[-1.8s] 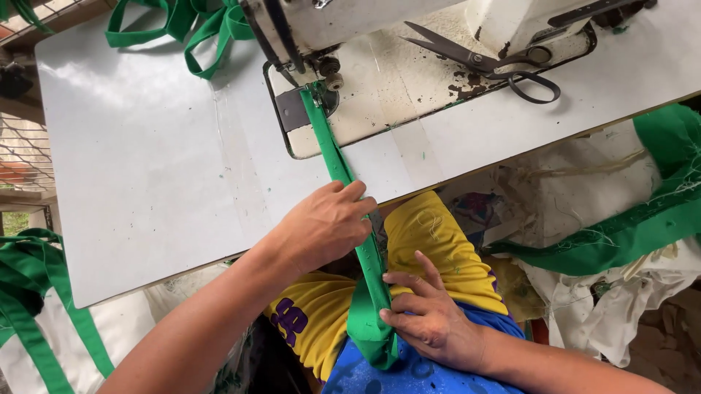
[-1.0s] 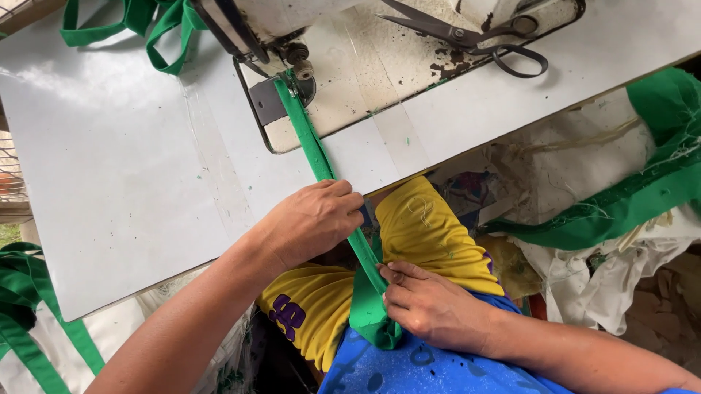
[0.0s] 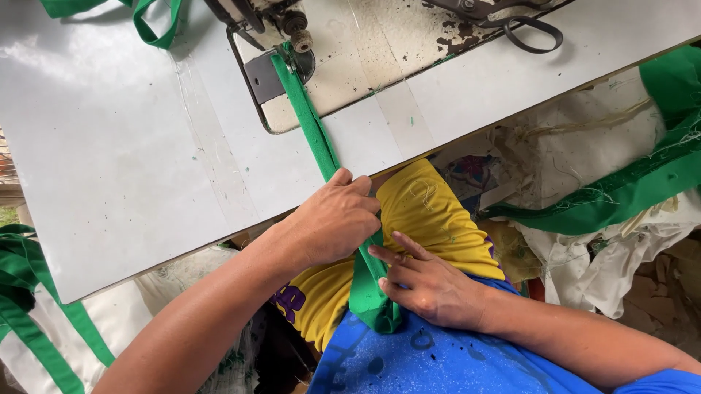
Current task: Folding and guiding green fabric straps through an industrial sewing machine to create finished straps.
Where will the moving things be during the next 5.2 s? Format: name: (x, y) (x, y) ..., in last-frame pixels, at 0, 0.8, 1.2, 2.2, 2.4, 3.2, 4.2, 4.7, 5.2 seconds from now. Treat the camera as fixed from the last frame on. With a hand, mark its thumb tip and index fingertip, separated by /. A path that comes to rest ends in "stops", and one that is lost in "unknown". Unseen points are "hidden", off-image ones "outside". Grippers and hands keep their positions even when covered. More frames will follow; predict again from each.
long green fabric strip: (344, 197) (341, 190) (344, 190) (340, 197) (335, 194) (328, 172) (320, 147) (316, 149) (311, 140)
left hand: (360, 228)/(352, 239) (318, 132)/(308, 151) (313, 131)/(314, 143) (337, 170)/(317, 131) (335, 171)/(318, 134) (320, 140)/(302, 108) (319, 143)/(302, 112) (319, 159)/(306, 131) (319, 157)/(305, 124)
right hand: (395, 282)/(388, 285) (387, 290)/(388, 287) (386, 293)/(391, 294) (380, 299)/(375, 296) (378, 300)/(364, 297) (368, 252)/(355, 250) (343, 207)/(337, 202) (351, 215)/(331, 206) (337, 200)/(323, 190)

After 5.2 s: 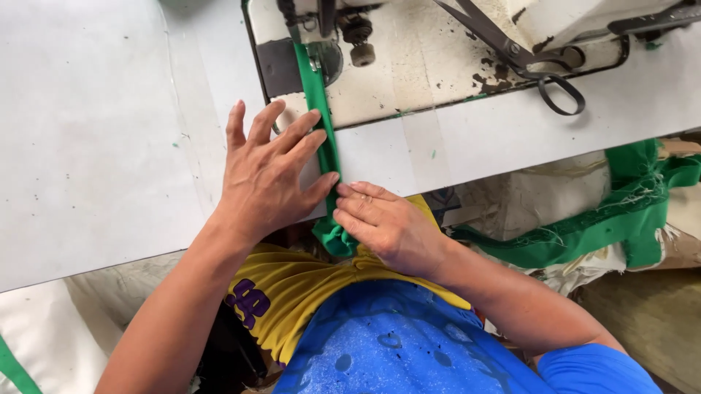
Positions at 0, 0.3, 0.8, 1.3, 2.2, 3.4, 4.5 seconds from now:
long green fabric strip: (326, 155) (323, 134) (325, 131) (321, 125) (325, 127) (354, 187) (357, 197)
left hand: (329, 173)/(321, 135) (325, 127)/(311, 89) (328, 138)/(321, 126) (325, 148)/(324, 132) (309, 82)/(305, 61) (384, 328)/(381, 315) (353, 336)/(348, 339)
right hand: (347, 227)/(332, 214) (339, 175)/(328, 164) (339, 175)/(329, 162) (333, 169)/(328, 161) (352, 154)/(342, 128) (413, 267)/(409, 271) (406, 271)/(412, 275)

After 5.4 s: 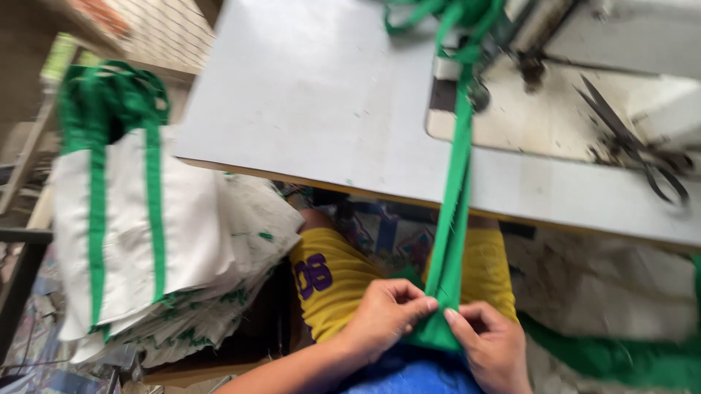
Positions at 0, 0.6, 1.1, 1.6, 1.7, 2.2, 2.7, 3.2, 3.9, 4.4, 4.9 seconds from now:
long green fabric strip: (452, 224) (456, 227) (459, 213) (460, 210) (457, 210) (460, 206) (467, 215) (462, 213) (463, 211) (462, 210) (470, 207)
left hand: (438, 303)/(428, 310) (441, 301)/(430, 319) (441, 311)/(441, 316) (446, 318)/(434, 323) (449, 317)/(439, 310) (439, 308)/(437, 297) (468, 222)/(459, 222) (460, 232)/(454, 225) (462, 220)/(452, 222) (461, 221)/(450, 224) (467, 146)/(458, 154)
right hand: (450, 314)/(452, 320) (457, 314)/(461, 320) (451, 316)/(452, 310) (449, 326)/(445, 312) (451, 331)/(440, 310) (450, 293)/(441, 282) (459, 305)/(452, 296) (462, 301)/(457, 297) stops

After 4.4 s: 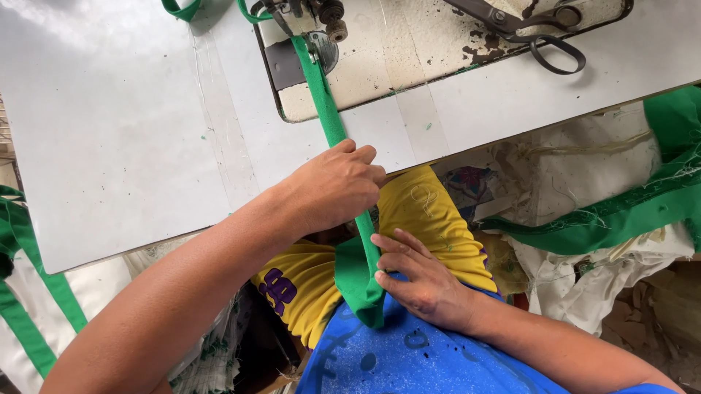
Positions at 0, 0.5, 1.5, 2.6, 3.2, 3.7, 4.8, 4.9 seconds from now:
long green fabric strip: (352, 188) (352, 187) (348, 186) (351, 187) (346, 184) (343, 182) (336, 170) (332, 160)
left hand: (360, 196)/(350, 205) (324, 117)/(316, 135) (314, 132)/(309, 145) (335, 108)/(324, 132) (344, 147)/(327, 109) (343, 146)/(325, 115) (333, 143)/(326, 99) (329, 130)/(321, 88)
right hand: (383, 283)/(380, 281) (382, 286)/(378, 284) (383, 284)/(398, 291) (379, 292)/(377, 292) (374, 285)/(374, 286) (378, 292)/(368, 285) (361, 268)/(353, 262) (355, 256)/(348, 250)

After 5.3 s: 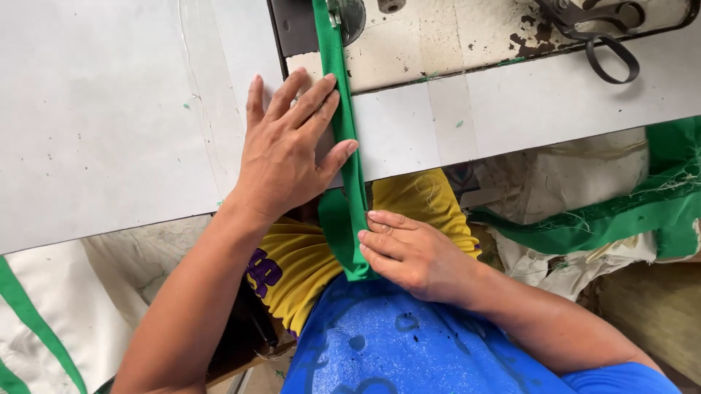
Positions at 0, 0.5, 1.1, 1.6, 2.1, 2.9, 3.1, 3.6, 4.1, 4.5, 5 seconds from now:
long green fabric strip: (348, 153) (353, 158) (357, 155) (357, 157) (354, 139) (355, 142) (353, 141) (352, 143) (354, 140) (354, 141) (343, 126)
left hand: (356, 141)/(338, 95) (356, 153)/(344, 121) (360, 167)/(346, 93) (359, 165)/(350, 104) (356, 138)/(343, 90) (356, 138)/(361, 102) (353, 143)/(354, 104) (362, 141)/(359, 98) (372, 157)/(357, 94) (355, 165)/(348, 116) (346, 140)/(341, 86)
right hand: (372, 261)/(364, 252) (376, 263)/(368, 251) (376, 263)/(371, 254) (376, 263)/(369, 251) (369, 224)/(361, 219) (371, 227)/(363, 222) (371, 226)/(363, 221) (369, 226)/(361, 220) (376, 231)/(366, 225) (376, 232)/(362, 223) (359, 199)/(350, 188)

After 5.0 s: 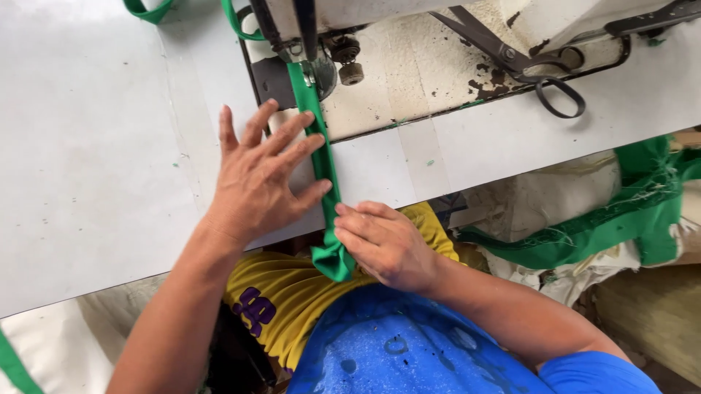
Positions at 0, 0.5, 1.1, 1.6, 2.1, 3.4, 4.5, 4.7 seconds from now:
long green fabric strip: (325, 175) (325, 166) (326, 167) (327, 170) (326, 170) (317, 150) (324, 161) (332, 156)
left hand: (329, 187)/(321, 139) (330, 172)/(314, 132) (307, 123)/(324, 117) (318, 135)/(323, 139) (324, 142)/(313, 120) (319, 123)/(311, 107) (310, 162)/(315, 151) (341, 248)/(325, 235)
right hand: (344, 243)/(335, 232) (346, 223)/(336, 218) (344, 222)/(338, 221) (345, 223)/(339, 220) (343, 226)/(332, 220) (326, 171)/(319, 163) (342, 175)/(328, 169) (371, 246)/(365, 235)

